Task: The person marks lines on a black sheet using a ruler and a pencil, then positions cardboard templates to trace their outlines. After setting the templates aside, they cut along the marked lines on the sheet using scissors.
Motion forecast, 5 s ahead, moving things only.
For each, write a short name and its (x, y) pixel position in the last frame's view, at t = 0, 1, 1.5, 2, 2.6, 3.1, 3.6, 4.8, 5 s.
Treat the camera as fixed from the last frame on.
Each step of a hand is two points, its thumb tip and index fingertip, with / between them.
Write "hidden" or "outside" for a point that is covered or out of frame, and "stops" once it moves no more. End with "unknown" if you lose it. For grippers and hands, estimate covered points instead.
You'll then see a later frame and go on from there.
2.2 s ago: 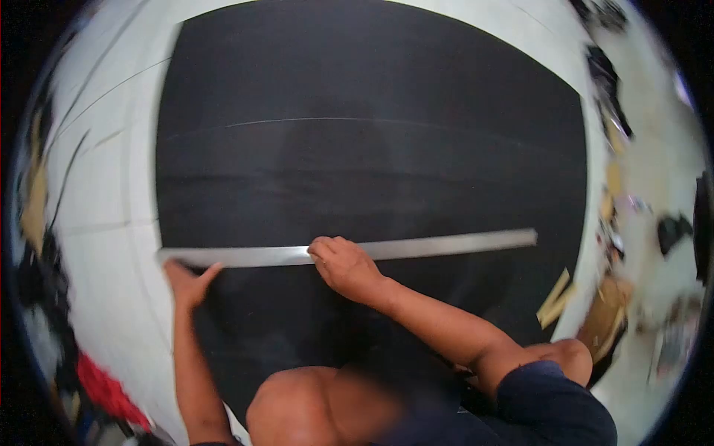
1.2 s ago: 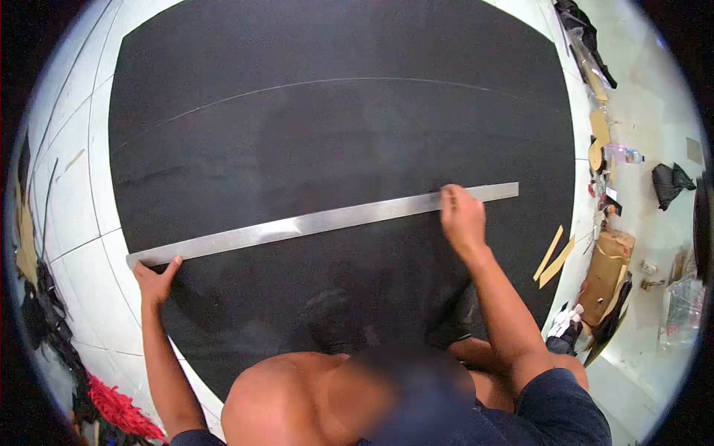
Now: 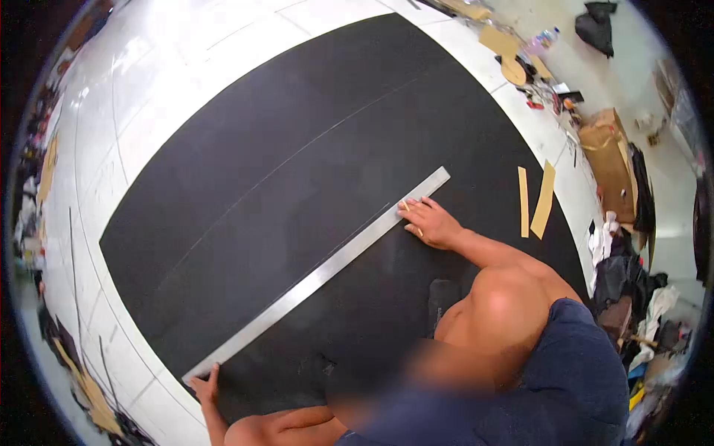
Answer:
long steel ruler: (326, 271) (445, 173) (421, 192) (416, 191) (429, 180) (429, 180) (427, 181) (415, 192) (417, 189)
thin yellow pencil: (414, 220) (482, 145) (483, 143) (482, 143) (488, 143) stops
left hand: (216, 366)/(193, 376) (368, 247)/(355, 234) (364, 247)/(353, 239) (360, 244)/(348, 237) (359, 249)/(347, 239) (360, 250)/(346, 240) (361, 249)/(346, 240) (364, 247)/(346, 238) (367, 247)/(349, 235)
right hand: (408, 229)/(400, 213) (476, 141)/(479, 135) (475, 141)/(478, 134) (475, 141)/(478, 135) (479, 142)/(482, 137) stops

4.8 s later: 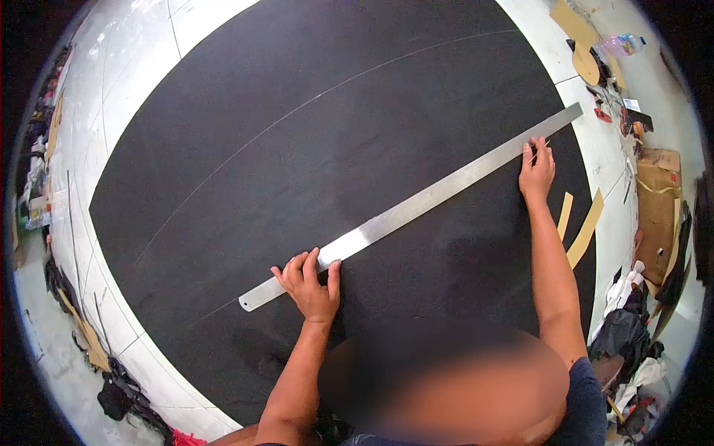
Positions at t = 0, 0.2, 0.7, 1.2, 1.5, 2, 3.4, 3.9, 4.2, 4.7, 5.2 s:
long steel ruler: (422, 202) (424, 200) (430, 196) (432, 196) (436, 194) (457, 183) (449, 187) (465, 182) (460, 189) (442, 197) (434, 201)
thin yellow pencil: (540, 151) (542, 151) (393, 212) (396, 213) (477, 166) (561, 114) (532, 149) (529, 149) (527, 150) stops
left hand: (336, 264)/(315, 250) (340, 265)/(318, 249) (429, 268)/(409, 230) (434, 266)/(412, 226) (436, 263)/(410, 218) (435, 266)/(410, 218) (435, 262)/(409, 220) (433, 267)/(413, 227) (358, 295)/(336, 271) (294, 292)/(278, 280) (295, 291)/(276, 280)
right hand: (525, 146)/(533, 138) (531, 145)/(538, 136) (392, 218)/(386, 211) (395, 219)/(389, 210) (473, 167)/(468, 164) (557, 110)/(554, 113) (524, 144)/(527, 136) stops

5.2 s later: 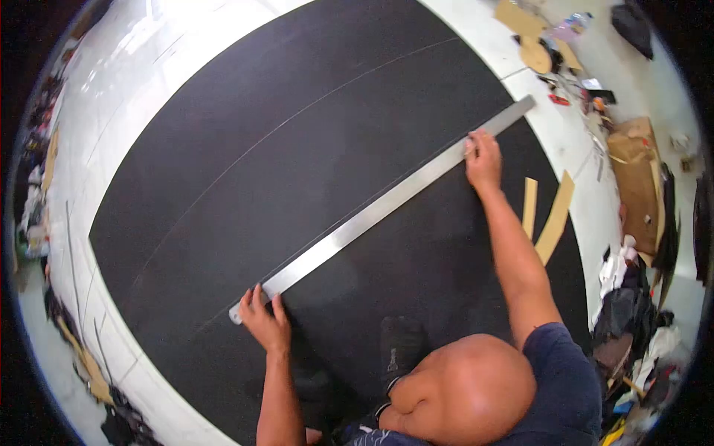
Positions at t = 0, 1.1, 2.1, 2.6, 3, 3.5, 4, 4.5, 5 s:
thin yellow pencil: (472, 149) (473, 149) (472, 148) (472, 148) (474, 146) (409, 190) (360, 214) (347, 219) (471, 130)
left hand: (275, 298)/(257, 288) (274, 295)/(252, 286) (380, 276)/(353, 238) (383, 274)/(356, 235) (382, 276)/(354, 235) (386, 274)/(356, 232) (383, 274)/(359, 237) (383, 275)/(358, 242) (384, 271)/(358, 231)

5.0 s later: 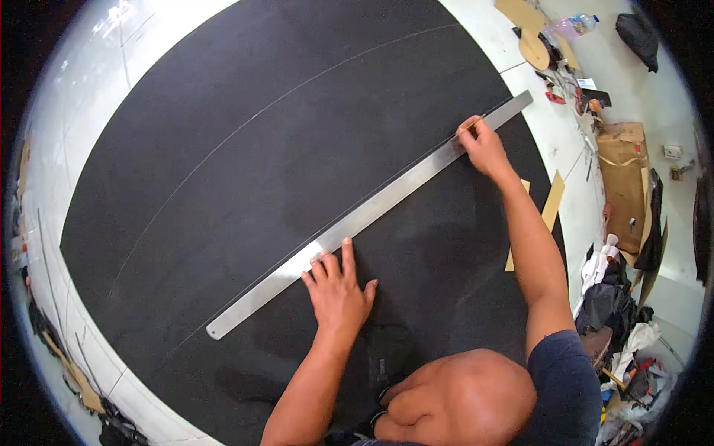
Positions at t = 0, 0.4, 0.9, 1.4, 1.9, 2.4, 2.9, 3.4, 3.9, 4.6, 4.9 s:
long steel ruler: (376, 207) (392, 194) (388, 198) (380, 204) (314, 274) (252, 330) (240, 329) (214, 345) (199, 351) (199, 342) (208, 332)
thin yellow pencil: (470, 127) (517, 96) (521, 97) (406, 171) (334, 273) (345, 285) (374, 254) (342, 278) (345, 261) (337, 265) (349, 257)
left hand: (371, 282)/(343, 240) (373, 284)/(344, 239) (374, 284)/(344, 239) (372, 283)/(342, 242) (290, 360)/(259, 321) (187, 394)/(170, 384) (187, 374)/(174, 373) (175, 379)/(161, 386) (169, 384)/(156, 388) (164, 376)/(153, 380) (162, 376)/(150, 381)
right hand: (460, 128)/(463, 129) (509, 92)/(509, 97) (517, 93)/(518, 94) (407, 180)/(404, 169) (326, 287)/(325, 267) (339, 303)/(337, 286) (361, 262)/(366, 243) (332, 285)/(330, 268) (338, 269)/(333, 248) (335, 273)/(330, 251) (337, 269)/(336, 245)

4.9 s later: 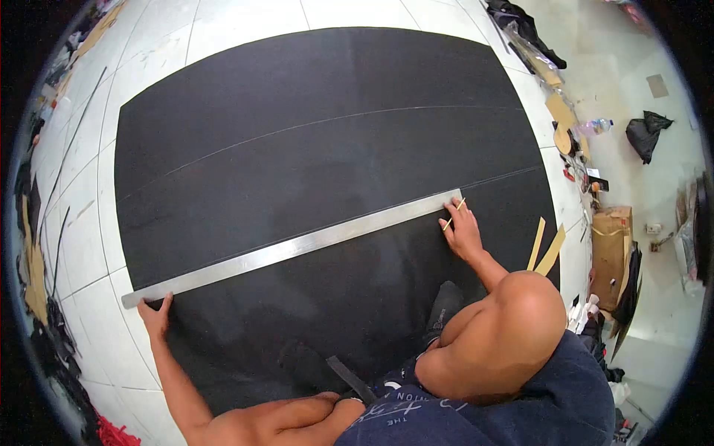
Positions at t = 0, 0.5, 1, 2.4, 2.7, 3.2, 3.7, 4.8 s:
long steel ruler: (295, 246) (301, 246) (299, 247) (265, 258) (286, 252) (296, 248) (272, 254) (186, 287)
thin yellow pencil: (454, 214) (454, 217) (454, 217) (456, 216) (454, 219) (454, 218) (456, 211) (124, 284)
right hand: (442, 222)/(447, 204) (442, 223)/(448, 206) (443, 223)/(448, 206) (448, 221)/(450, 204) (444, 223)/(448, 208) (442, 223)/(447, 206) (448, 219)/(449, 205) (122, 288)/(124, 284)

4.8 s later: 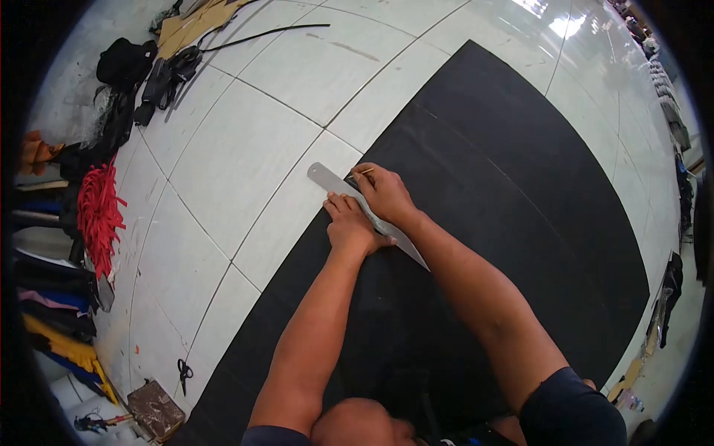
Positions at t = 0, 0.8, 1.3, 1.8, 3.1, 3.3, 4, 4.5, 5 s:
long steel ruler: (417, 256) (413, 247) (467, 296) (464, 294) (508, 293) (515, 293) stops
thin yellow pencil: (360, 174) (416, 232) (545, 341) (567, 363) hidden hidden hidden hidden hidden
wide cardboard strip template: (564, 444) (564, 444) (564, 444) (564, 444) outside outside (540, 442) (537, 438) (544, 440)
left hand: (393, 244)/(342, 195) (391, 243)/(341, 194) (383, 230)/(341, 190) (376, 226)/(336, 187) unknown
right hand: (357, 175)/(356, 171) (413, 236)/(409, 228) (543, 340)/(541, 336) (568, 361)/(567, 359) unknown

